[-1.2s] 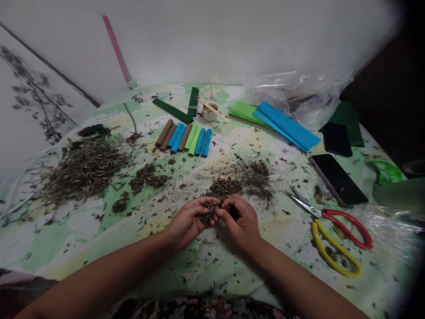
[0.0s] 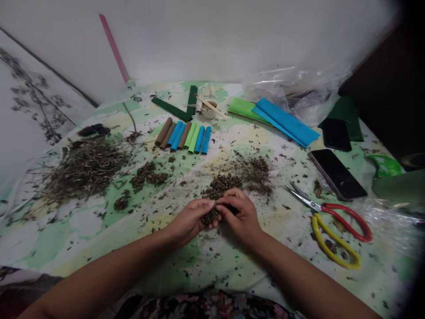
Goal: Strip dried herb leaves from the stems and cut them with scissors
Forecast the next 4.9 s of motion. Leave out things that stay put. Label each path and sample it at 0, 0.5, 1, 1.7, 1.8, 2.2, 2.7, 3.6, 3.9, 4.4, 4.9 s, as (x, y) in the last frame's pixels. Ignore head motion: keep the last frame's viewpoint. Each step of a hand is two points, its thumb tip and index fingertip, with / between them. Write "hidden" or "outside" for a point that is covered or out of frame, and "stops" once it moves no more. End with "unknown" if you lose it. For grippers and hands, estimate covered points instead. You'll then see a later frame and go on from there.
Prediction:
left hand: (217, 203)/(218, 212) (217, 203)/(217, 206) (214, 208)/(220, 202) (219, 209)/(219, 198) (218, 208)/(219, 199) (220, 209)/(220, 202) (221, 212)/(219, 210) (220, 212)/(218, 208) (221, 211)/(221, 208) (224, 216)/(223, 198) (220, 209)/(220, 208)
right hand: (219, 206)/(213, 204) (221, 205)/(218, 206) (229, 198)/(226, 199) (224, 204)/(220, 209) (225, 203)/(222, 209) (227, 198)/(226, 208) (222, 203)/(221, 209) (221, 208)/(222, 211) (227, 201)/(227, 208) (218, 213)/(216, 214) (222, 204)/(218, 209)

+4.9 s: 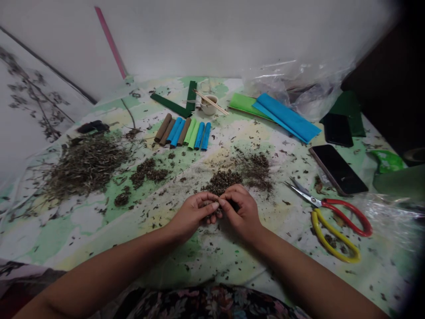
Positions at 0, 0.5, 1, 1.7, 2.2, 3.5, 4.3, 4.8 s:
right hand: (222, 200)/(218, 204) (229, 196)/(229, 204) (223, 200)/(221, 205) (223, 198)/(224, 206) (222, 201)/(221, 202) (225, 201)/(224, 203) (221, 200)/(223, 207) (228, 194)/(226, 201)

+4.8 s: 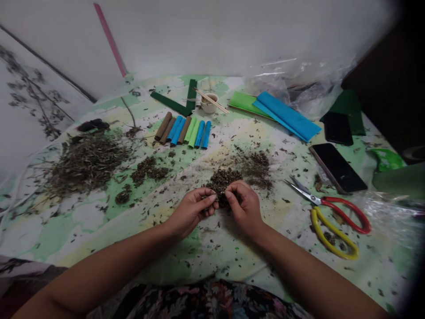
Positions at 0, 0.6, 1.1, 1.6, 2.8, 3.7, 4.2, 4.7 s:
right hand: (228, 192)/(227, 198) (224, 199)/(223, 205) (225, 195)/(226, 202) (229, 194)/(227, 202) (220, 202)/(221, 205) (221, 201)/(215, 198) (222, 197)/(220, 201) (221, 196)/(222, 203)

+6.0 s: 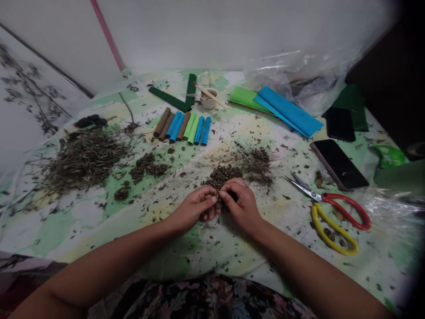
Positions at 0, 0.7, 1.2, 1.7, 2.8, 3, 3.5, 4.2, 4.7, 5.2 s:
left hand: (218, 198)/(218, 200) (220, 196)/(217, 196) (221, 198)/(219, 198) (221, 198)/(218, 198) (219, 195)/(216, 195) (218, 195)/(216, 195) (218, 196)/(220, 191) (208, 185)/(218, 183) (217, 198)/(224, 184) (216, 194)/(222, 194)

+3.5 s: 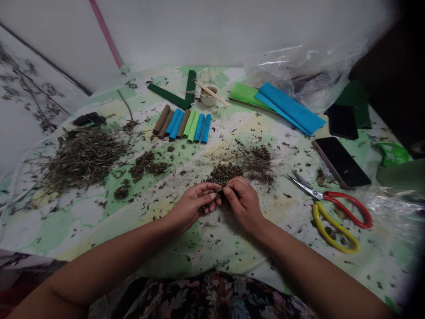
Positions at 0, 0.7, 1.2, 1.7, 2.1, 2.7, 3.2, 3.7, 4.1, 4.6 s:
left hand: (218, 195)/(220, 189) (209, 183)/(218, 181) (218, 196)/(224, 182) (217, 192)/(223, 192) (220, 198)/(224, 191) (215, 195)/(220, 185) (218, 192)/(217, 190) (219, 193)/(217, 190) (220, 195)/(219, 190) (220, 197)/(216, 192)
right hand: (225, 189)/(226, 197) (222, 196)/(220, 197) (221, 195)/(219, 197) (225, 189)/(229, 200) (228, 188)/(226, 188) (222, 191)/(223, 195) (225, 187)/(228, 195) (229, 183)/(226, 185) (227, 188)/(220, 185) (222, 190)/(222, 190)

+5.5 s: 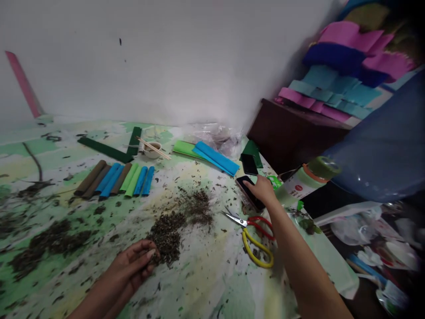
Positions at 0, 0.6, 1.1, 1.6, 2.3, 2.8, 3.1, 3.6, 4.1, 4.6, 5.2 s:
small bunch of dried herb sprigs: (153, 255) (152, 255) (152, 255) (152, 259) (153, 260) (154, 259) (154, 259) (160, 257) (161, 263) stops
black smartphone: (249, 165) (247, 161) (241, 183) (221, 208) (242, 188) (243, 188) (241, 189) (245, 193) stops
left hand: (160, 254)/(153, 245) (158, 247)/(155, 246) (158, 249)/(155, 246) (159, 255)/(155, 247) (159, 258)/(155, 247) (159, 258)/(156, 248) (159, 257)/(156, 248) (160, 263)/(157, 248) (163, 261)/(159, 254) (163, 261)/(160, 256) (162, 256)/(160, 257)
right hand: (245, 181)/(256, 179) (247, 162)/(251, 161) (235, 193)/(248, 176) (215, 221)/(232, 199) (237, 198)/(248, 191) (239, 197)/(249, 188) (238, 198)/(251, 191) (172, 256)/(175, 247) (166, 269)/(162, 267) (165, 267)/(167, 268) (168, 259)/(168, 264)

